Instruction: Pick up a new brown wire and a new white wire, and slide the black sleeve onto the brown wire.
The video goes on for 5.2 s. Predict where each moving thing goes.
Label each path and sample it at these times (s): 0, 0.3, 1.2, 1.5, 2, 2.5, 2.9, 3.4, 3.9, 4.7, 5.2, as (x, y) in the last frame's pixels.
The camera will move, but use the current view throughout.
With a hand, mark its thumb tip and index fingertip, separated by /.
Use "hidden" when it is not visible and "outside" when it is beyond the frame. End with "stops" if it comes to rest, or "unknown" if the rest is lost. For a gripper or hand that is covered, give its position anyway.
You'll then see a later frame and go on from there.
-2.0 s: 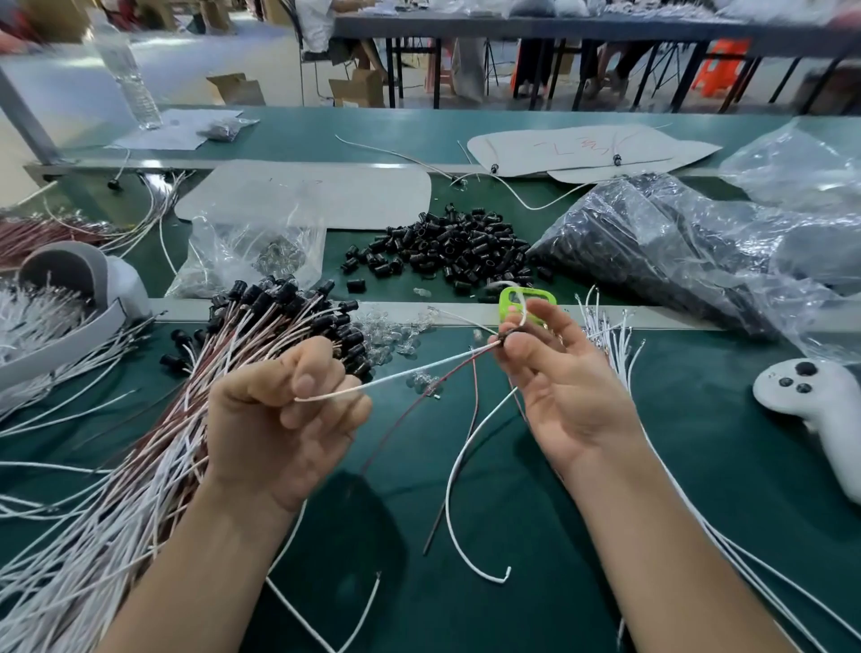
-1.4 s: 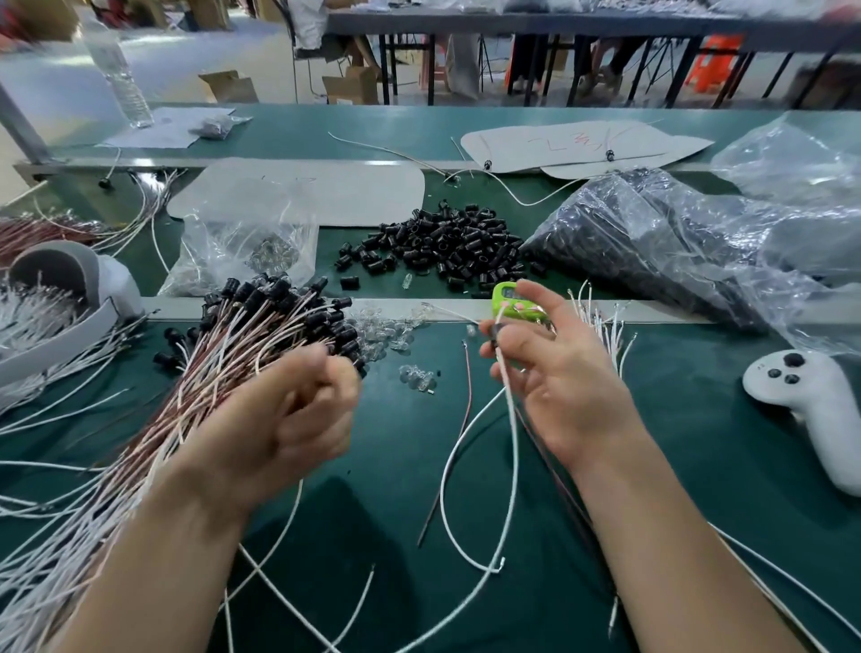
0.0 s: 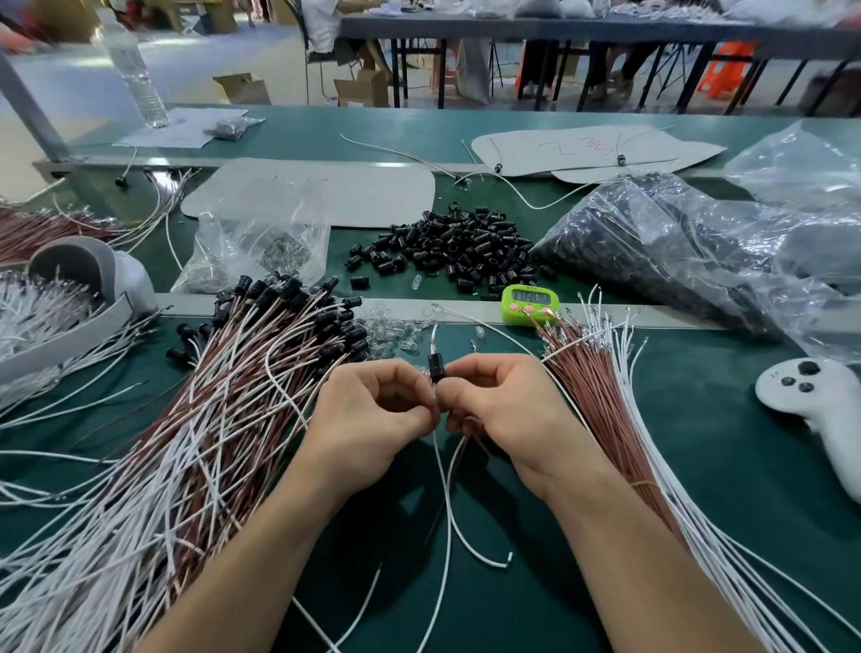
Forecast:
black sleeve: (436, 365) (439, 349) (416, 378) (410, 370) (419, 374) (419, 375) (414, 382) (409, 384) (406, 375) (414, 378) (423, 383)
white wire: (448, 518) (458, 519) (474, 522) (469, 521) (470, 514) (466, 523) (464, 524) (457, 525) (454, 522) (442, 524) (423, 525)
brown wire: (453, 464) (481, 478) (526, 506) hidden hidden hidden hidden (558, 466) (560, 466) (573, 493) (581, 510)
left hand: (437, 416)/(440, 403) (454, 436)/(431, 413) (406, 366)/(414, 355) (397, 360)/(414, 352) (415, 366)/(413, 353) (409, 363)/(417, 356) (407, 372)/(410, 366) (408, 369)/(412, 363) (400, 359)/(409, 351) (405, 369)/(420, 364) (415, 373)/(419, 360)
right hand: (432, 390)/(435, 390) (430, 372)/(435, 366) (424, 405)/(421, 393) (423, 394)/(422, 399) (426, 393)/(424, 393) (423, 391)/(422, 410) (418, 396)/(425, 415) (411, 398)/(415, 418) (409, 396)/(418, 424) (416, 394)/(424, 425) (421, 391)/(419, 411)

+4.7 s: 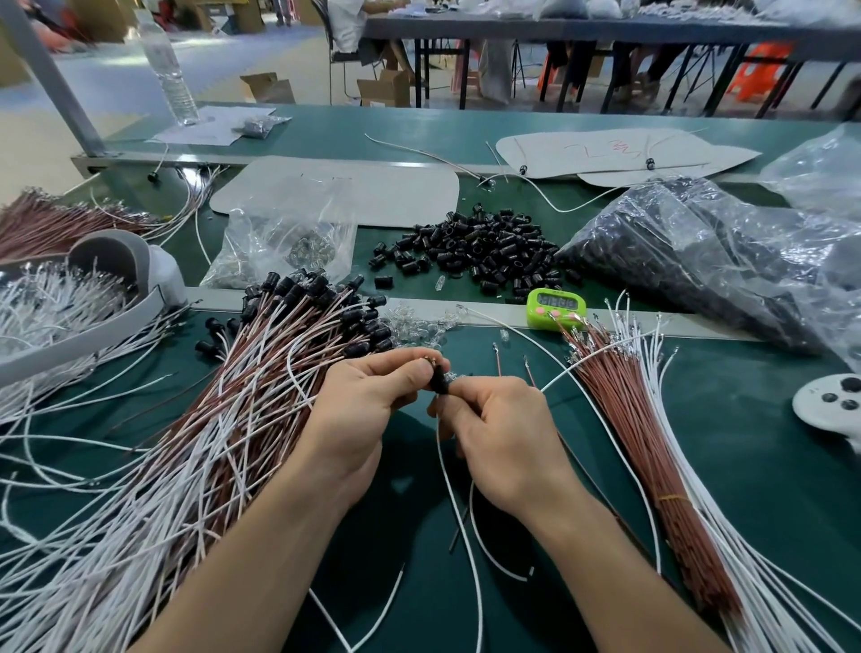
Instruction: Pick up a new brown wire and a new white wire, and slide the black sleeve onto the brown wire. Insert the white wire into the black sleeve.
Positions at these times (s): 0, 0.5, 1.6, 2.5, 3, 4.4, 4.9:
black sleeve: (439, 380) (447, 384) (435, 389) (444, 376) (443, 382) (454, 433) (452, 441)
white wire: (464, 528) (445, 528) (416, 518) (394, 498) (377, 529) (381, 522) (373, 539)
brown wire: (600, 503) (609, 520) (511, 489) (497, 528) (500, 542) (462, 561) (448, 570)
transparent connector: hidden hidden hidden hidden (436, 352) (471, 390) (467, 396)
left hand: (430, 370)/(446, 366) (440, 374)/(445, 362) (438, 373)/(442, 367) (441, 367)/(444, 355) (439, 364)/(439, 356) (458, 402)/(464, 387) (461, 405)/(469, 391)
right hand: (440, 395)/(448, 427) (446, 392)/(443, 412) (503, 321)/(487, 337) (436, 393)/(434, 381) (436, 397)/(438, 383) (482, 390)/(474, 384) (477, 391)/(469, 392)

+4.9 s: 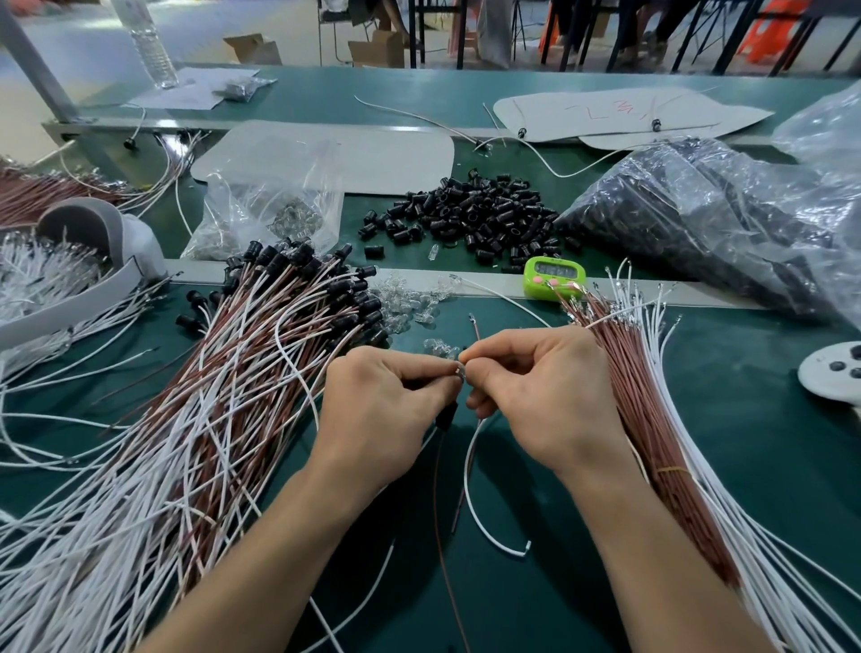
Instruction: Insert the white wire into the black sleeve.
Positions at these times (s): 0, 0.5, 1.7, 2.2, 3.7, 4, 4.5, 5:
black sleeve: (445, 416) hidden (446, 398) (445, 402) (450, 444) (453, 446) (450, 450) (437, 434)
white wire: (363, 516) hidden (377, 518) (372, 517) (361, 532) (362, 535) (359, 539) (346, 500)
brown wire: (441, 545) (434, 544) (404, 518) (400, 520) (392, 547) (393, 553) (390, 560) (383, 542)
transparent connector: (460, 369) (453, 372) (450, 345) (459, 354) (473, 392) (477, 393) (476, 392) (484, 384)
left hand: (454, 378)/(463, 364) (460, 374)/(466, 321) (442, 355)/(447, 355) (450, 362)/(453, 357) (468, 401)/(476, 401) (471, 399)/(478, 403) (470, 406)/(476, 414) (471, 402)/(478, 407)
right hand: (471, 364)/(462, 365) (463, 369)/(450, 367) (448, 365)/(449, 357) (449, 377)/(457, 376) (460, 423)/(464, 388) (464, 427)/(468, 390) (463, 424)/(469, 395) (465, 414)/(469, 388)

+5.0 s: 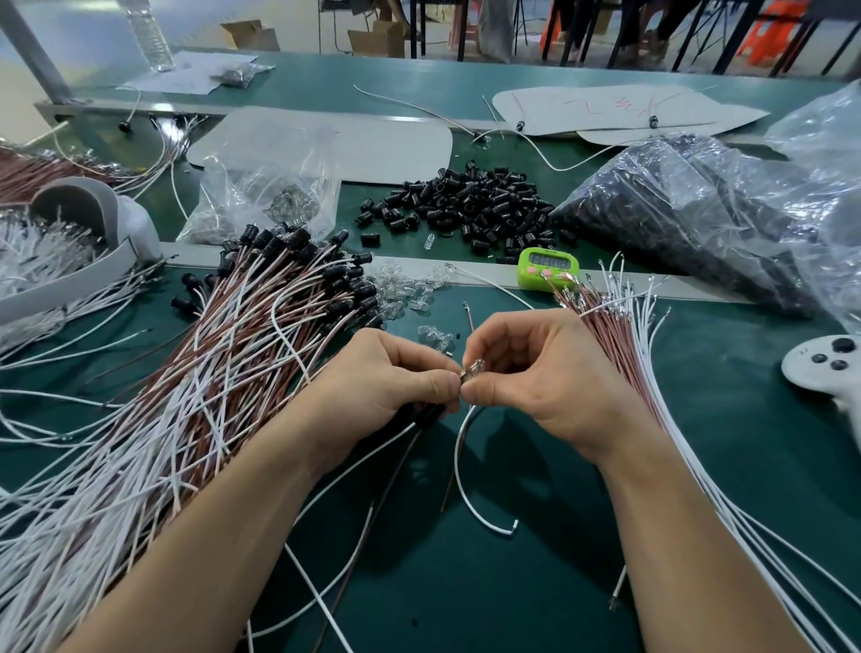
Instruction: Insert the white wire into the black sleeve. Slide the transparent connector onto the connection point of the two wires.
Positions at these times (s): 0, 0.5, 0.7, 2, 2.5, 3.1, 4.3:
black sleeve: (428, 416) (439, 407) (445, 377) (459, 359) (461, 366) (460, 368) (468, 285)
white wire: (336, 478) (332, 489) (309, 479) (315, 526) (348, 512) (311, 543) (336, 526)
brown wire: (373, 518) (379, 507) (365, 494) (331, 519) (326, 522) hidden hidden
transparent connector: (475, 368) (491, 357) (500, 346) (476, 347) hidden hidden hidden
left hand: (462, 385)/(468, 391) (463, 394)/(479, 360) (439, 394)/(445, 373) (457, 371)/(455, 379) (455, 383)/(444, 377) (458, 371)/(447, 379) (447, 327)/(465, 354)
right hand: (455, 396)/(460, 371) (460, 388)/(474, 362) (476, 373)/(484, 347) (465, 363)/(463, 347) (470, 360)/(448, 358) (462, 364)/(451, 360) (462, 301)/(458, 311)

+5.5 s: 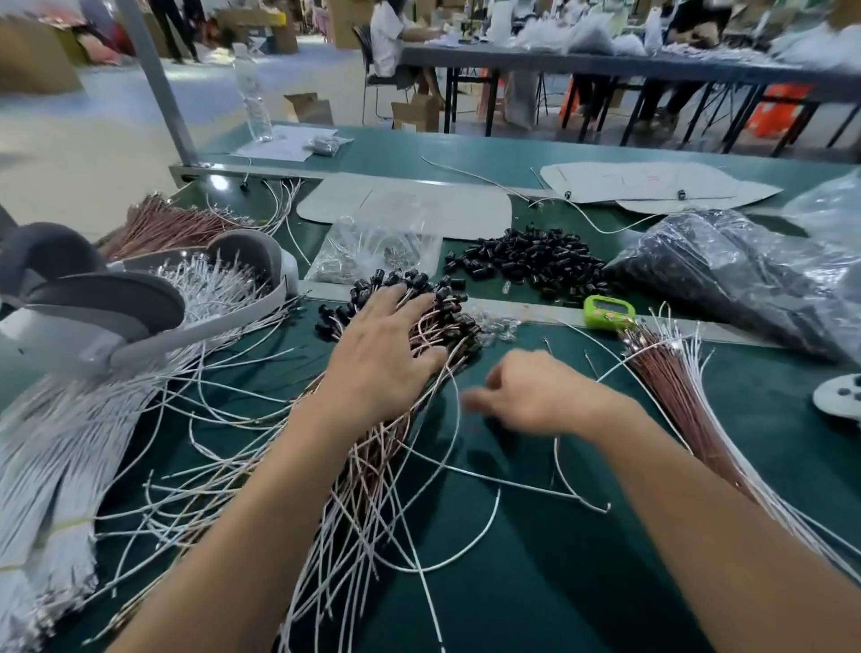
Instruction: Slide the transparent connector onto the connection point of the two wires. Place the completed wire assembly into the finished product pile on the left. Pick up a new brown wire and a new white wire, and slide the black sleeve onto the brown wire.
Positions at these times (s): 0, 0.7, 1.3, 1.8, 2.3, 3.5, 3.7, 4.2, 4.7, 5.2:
curved white wire: (556, 451) (556, 451) (556, 451) (580, 445) (590, 421) (585, 382) stops
brown wire: (589, 399) (589, 399) (589, 399) (580, 453) (579, 454) (575, 429) (569, 429) (558, 436) stops
long white wire: (652, 390) (652, 390) (652, 390) (683, 417) (683, 415) (658, 309) (657, 302) (667, 306) (684, 307) (681, 309)
left hand: (445, 342)/(429, 285) (409, 384)/(428, 361) (540, 377)/(553, 378) (591, 374)/(592, 372) (577, 366)/(574, 387) (568, 359)/(583, 357) (547, 364)/(566, 349) (564, 352)/(567, 351) (553, 351)/(557, 375) (555, 356)/(573, 377)
right hand: (456, 395)/(495, 414) (447, 490)/(449, 489) (548, 414)/(587, 413) (681, 391)/(672, 388) (646, 405)/(660, 394) (597, 334)/(599, 329) (594, 330)/(594, 325) (597, 331)/(597, 331) (606, 332)/(609, 329) (595, 339)/(604, 325)

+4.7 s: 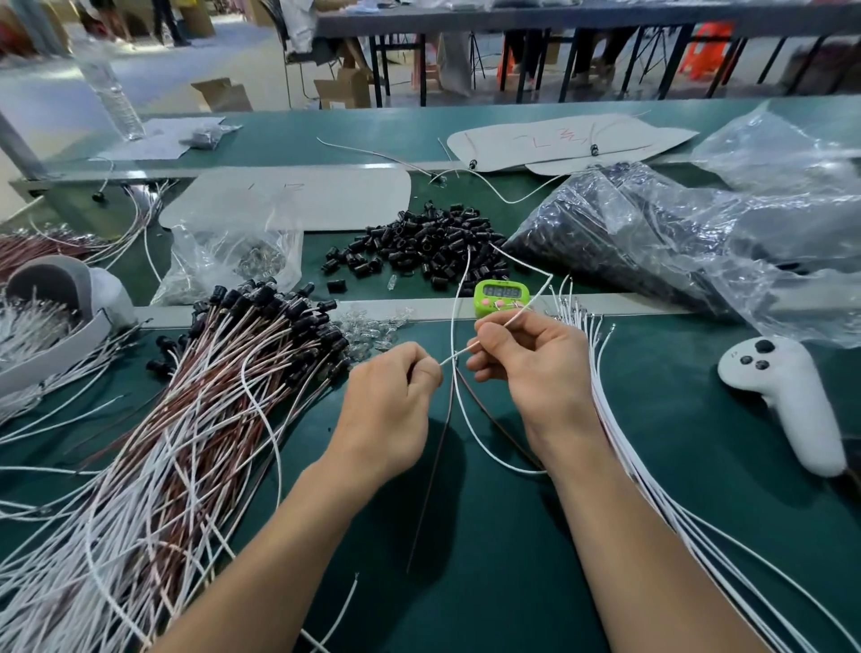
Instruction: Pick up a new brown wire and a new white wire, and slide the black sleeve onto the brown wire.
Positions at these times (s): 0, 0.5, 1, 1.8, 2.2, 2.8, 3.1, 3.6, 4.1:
long white wire: (527, 304) (523, 307) (519, 309) (532, 304) (536, 297) (527, 302) (498, 315) (493, 316) (489, 322)
black sleeve: hidden hidden hidden hidden hidden (393, 337) (394, 374) (404, 376) (410, 373)
left hand: (424, 360)/(428, 391) (431, 365)/(443, 391) (433, 370)/(437, 361) (368, 299)/(370, 304) (422, 278)/(446, 269) (396, 354)/(400, 327) (399, 392)/(402, 365) (409, 388)/(411, 361) (409, 384)/(415, 361)
right hand: (482, 330)/(478, 329) (468, 341)/(469, 325) (473, 335)/(470, 356) (487, 325)/(483, 344) (483, 327)/(479, 345) (478, 326)/(474, 348) (453, 337)/(450, 355) (451, 341)/(451, 364) (444, 347)/(444, 368)

